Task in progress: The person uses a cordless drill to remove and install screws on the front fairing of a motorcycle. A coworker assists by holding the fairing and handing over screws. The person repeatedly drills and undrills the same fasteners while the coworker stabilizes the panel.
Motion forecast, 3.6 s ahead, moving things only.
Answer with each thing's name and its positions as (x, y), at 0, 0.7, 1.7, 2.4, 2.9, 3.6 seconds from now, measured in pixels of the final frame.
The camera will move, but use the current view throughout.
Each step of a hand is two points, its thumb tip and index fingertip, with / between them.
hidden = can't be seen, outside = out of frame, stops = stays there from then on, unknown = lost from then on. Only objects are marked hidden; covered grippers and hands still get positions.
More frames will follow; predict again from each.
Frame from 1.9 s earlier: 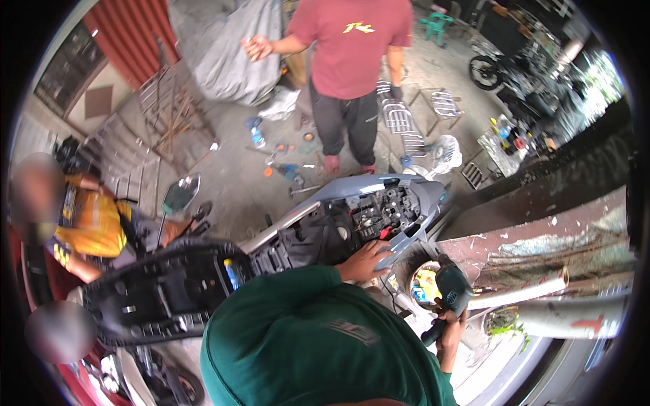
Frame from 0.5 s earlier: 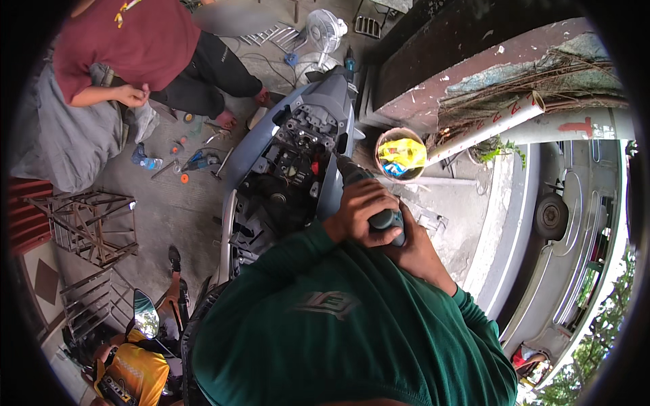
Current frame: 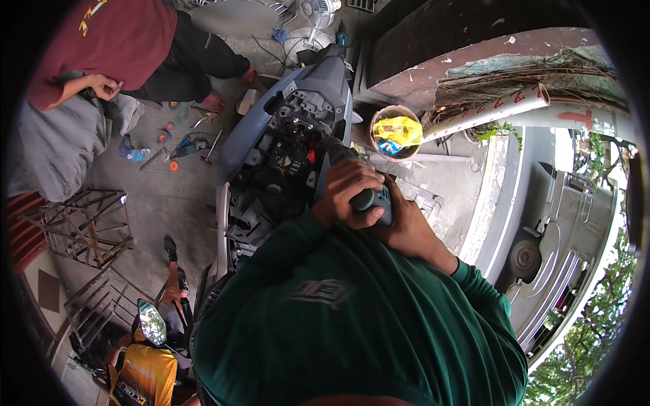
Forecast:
teal electric drill: (357, 181) (342, 177) stops
left hand: (383, 208)/(377, 184) (351, 206)/(357, 191) (353, 207)/(358, 189) (348, 207)/(351, 188) stops
right hand: (375, 225)/(387, 173) (354, 228)/(369, 170) (360, 224)/(367, 163) (361, 223)/(357, 157) (364, 222)/(362, 159) (358, 221)/(363, 158)

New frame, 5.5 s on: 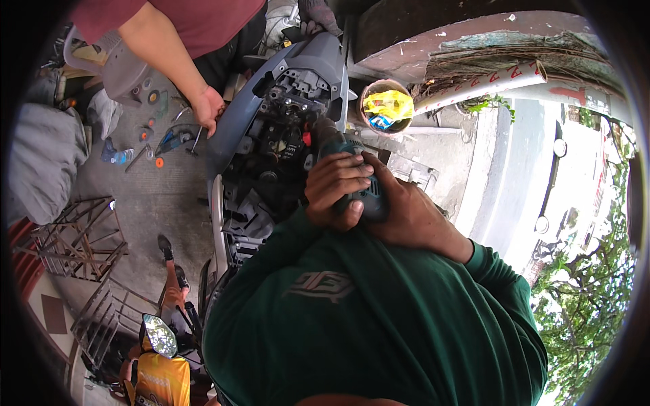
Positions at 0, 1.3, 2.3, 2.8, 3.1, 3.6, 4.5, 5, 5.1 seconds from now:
teal electric drill: (348, 167) (346, 165) (348, 168) (391, 178) (406, 220) (389, 210) (355, 177) (350, 176) (349, 176)
left hand: (359, 200)/(364, 180) (360, 194)/(365, 174) (359, 200)/(364, 179) (428, 232)/(433, 211) (362, 166)/(365, 168) (336, 158)/(372, 164) (326, 133)/(351, 138) (323, 134)/(346, 138) (323, 138)/(345, 142)
right hand: (368, 217)/(372, 154) (367, 212)/(373, 151) (369, 219)/(373, 157) (412, 251)/(423, 191) (416, 273)/(430, 218) (411, 259)/(416, 211) (374, 219)/(380, 165) (372, 220)/(372, 164) (370, 220)/(369, 165)

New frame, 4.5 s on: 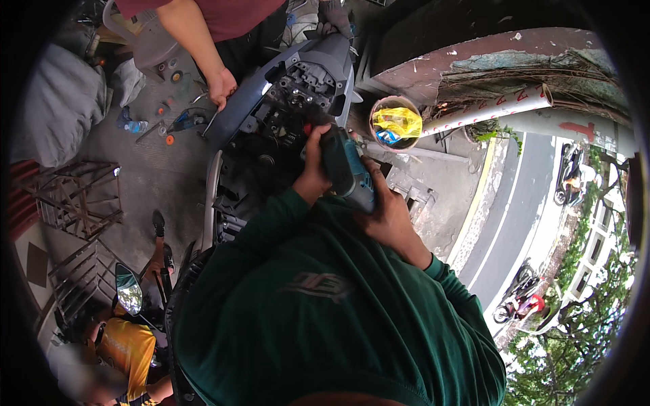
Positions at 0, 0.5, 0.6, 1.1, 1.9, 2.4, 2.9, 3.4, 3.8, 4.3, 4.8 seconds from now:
teal electric drill: (345, 166) (340, 164) (340, 164) (346, 154) (341, 143) (369, 180) (432, 193) (407, 188) (395, 185) (388, 193) (395, 205)
left hand: (325, 123)/(347, 132) (322, 123)/(343, 131) (321, 127)/(342, 134) (326, 130)/(355, 131) (326, 116)/(347, 119) (365, 146)/(377, 158) (252, 97)/(260, 97) (294, 175)/(285, 168) (294, 174)/(286, 168) (314, 41)/(301, 27) (338, 166)/(337, 148)
right hand: (358, 209)/(369, 155) (355, 209)/(362, 153) (352, 209)/(358, 153) (381, 177)/(341, 136) (380, 164)/(338, 120) (402, 221)/(381, 158) (437, 220)/(440, 193) (412, 201)/(412, 182) (400, 196)/(405, 174) (389, 205)/(399, 187) (394, 217)/(393, 213)

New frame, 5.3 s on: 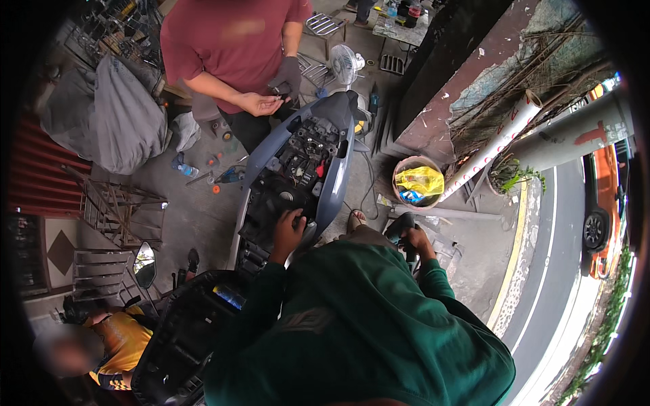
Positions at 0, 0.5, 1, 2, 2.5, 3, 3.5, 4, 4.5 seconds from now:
teal electric drill: (402, 227) (396, 222) (406, 224) (411, 243) (402, 245) (395, 234) (394, 243) (397, 239) (393, 238)
left hand: (305, 218)/(302, 209) (312, 213)/(307, 205) (321, 212)/(316, 205) unknown
right hand: (403, 232)/(403, 231) (392, 227)/(399, 222) (405, 233)/(411, 222) (405, 251)/(410, 247) (401, 250)/(400, 250) (392, 241)/(395, 237) (388, 249)/(395, 246) (391, 247)/(397, 238) (389, 244)/(394, 237)

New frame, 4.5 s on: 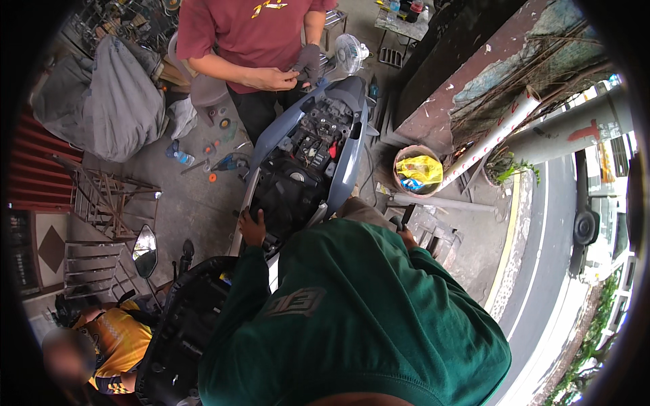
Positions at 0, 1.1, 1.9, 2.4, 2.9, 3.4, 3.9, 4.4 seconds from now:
teal electric drill: (396, 224) (388, 227) (388, 211) (392, 207) (405, 197) (414, 201) (368, 190) (355, 162)
left hand: (261, 209)/(246, 206) (252, 222)/(235, 220) (260, 216)/(243, 212) (263, 229)/(247, 231) (288, 187)/(283, 188) (410, 217)/(412, 178) (378, 205)/(373, 177) (357, 177)/(360, 154)
right hand: (392, 230)/(397, 224) (384, 230)/(394, 224) (386, 214)/(397, 209) (390, 212)/(400, 202) (405, 203)/(415, 194) (422, 240)/(434, 193) (380, 221)/(389, 165) (367, 200)/(377, 159)

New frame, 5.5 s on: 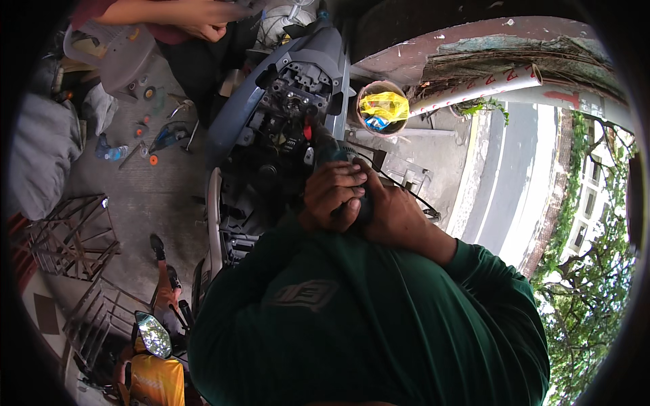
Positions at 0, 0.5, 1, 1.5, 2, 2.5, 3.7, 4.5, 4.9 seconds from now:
left hand: (358, 198)/(356, 189) (357, 185)/(356, 175) (366, 191)/(364, 180) (354, 206)/(354, 193) (352, 201)/(354, 194) (349, 194)/(352, 193) (347, 206)/(350, 196) (349, 205)/(352, 194) (352, 203)/(355, 193)

